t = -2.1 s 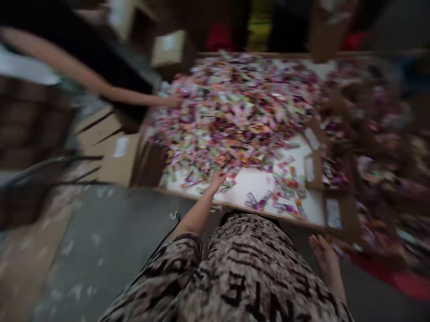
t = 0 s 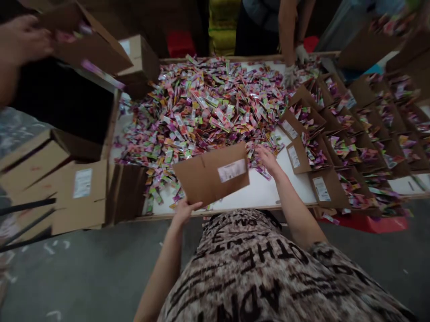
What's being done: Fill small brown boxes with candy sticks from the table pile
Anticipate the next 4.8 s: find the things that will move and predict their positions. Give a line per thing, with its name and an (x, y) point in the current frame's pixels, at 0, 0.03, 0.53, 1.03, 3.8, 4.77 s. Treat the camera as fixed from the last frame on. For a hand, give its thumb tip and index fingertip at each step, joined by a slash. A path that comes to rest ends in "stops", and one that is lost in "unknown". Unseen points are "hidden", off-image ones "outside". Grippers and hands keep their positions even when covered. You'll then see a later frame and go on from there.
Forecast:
small brown cardboard box: (212, 174) (218, 174) (253, 186) (253, 193) (232, 182) (236, 176)
handful of candy sticks: hidden hidden hidden hidden (246, 162) (240, 171)
left hand: (202, 203)/(196, 197) (207, 201)/(202, 196) (231, 171)/(224, 169) (243, 189)/(241, 178) (232, 188)/(228, 188) (234, 187)/(229, 166)
right hand: (256, 150)/(253, 146) (256, 150)/(253, 146) (286, 182)/(280, 181) (260, 195)/(268, 180) (237, 160)/(239, 160) (251, 180)/(248, 167)

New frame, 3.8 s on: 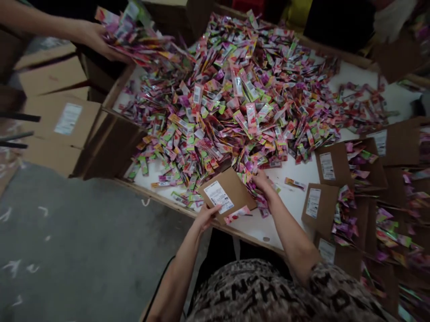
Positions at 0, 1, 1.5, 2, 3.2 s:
small brown cardboard box: (227, 195) (232, 203) (241, 200) (235, 203) (239, 205)
handful of candy sticks: (254, 182) (240, 200) (241, 197) (235, 206) (235, 213)
left hand: (224, 205)/(220, 198) (224, 214)/(231, 186) unknown
right hand: (246, 175)/(247, 175) (248, 222)/(252, 201) (245, 204)/(242, 201) (243, 214)/(250, 195) (263, 221)/(260, 206)

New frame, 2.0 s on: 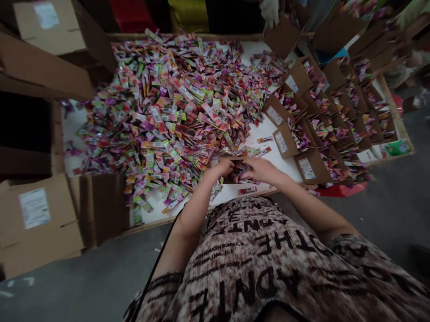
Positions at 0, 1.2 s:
handful of candy sticks: (236, 172) (241, 181)
left hand: (236, 165)/(235, 166) (223, 162)/(226, 166)
right hand: (244, 170)/(240, 157) (260, 171)/(253, 164)

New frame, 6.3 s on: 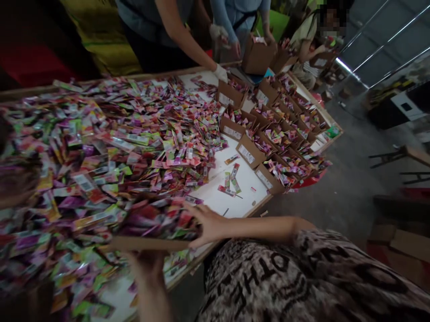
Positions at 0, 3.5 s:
small brown cardboard box: (156, 228) (254, 168)
left hand: (125, 246)/(145, 229) (267, 168)/(259, 169)
right hand: (188, 254)/(182, 204) (294, 152)/(293, 153)

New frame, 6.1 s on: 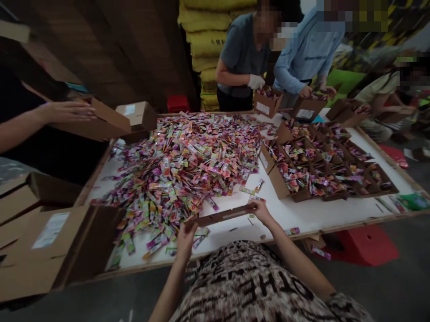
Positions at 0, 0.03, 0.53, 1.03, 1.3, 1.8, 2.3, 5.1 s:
small brown cardboard box: (225, 215) (227, 216) (238, 220) (238, 226) (236, 225) (238, 231) (218, 224) (217, 215)
left hand: (199, 221)/(197, 219) (201, 219)/(198, 216) (221, 222)/(207, 208) (224, 226)/(224, 213) (220, 237)/(224, 227) (233, 234)/(235, 226) (218, 227)/(203, 214) (211, 225)/(206, 224)
right hand: (242, 210)/(246, 207) (244, 212)/(247, 209) (257, 204)/(253, 205) unknown

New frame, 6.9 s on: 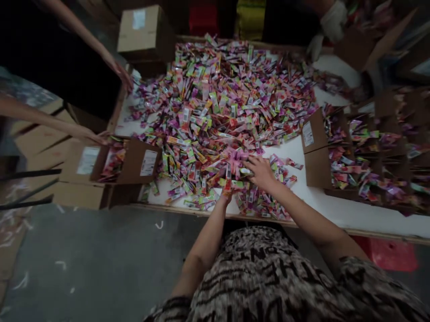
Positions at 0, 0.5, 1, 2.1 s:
small brown cardboard box: (227, 182) (233, 170) (239, 169) (245, 181)
handful of candy sticks: (236, 165) (235, 165) (243, 170) (250, 183)
right hand: (250, 175)/(241, 161) (246, 176)/(243, 171) (266, 199)/(272, 192) (249, 198)/(244, 189)

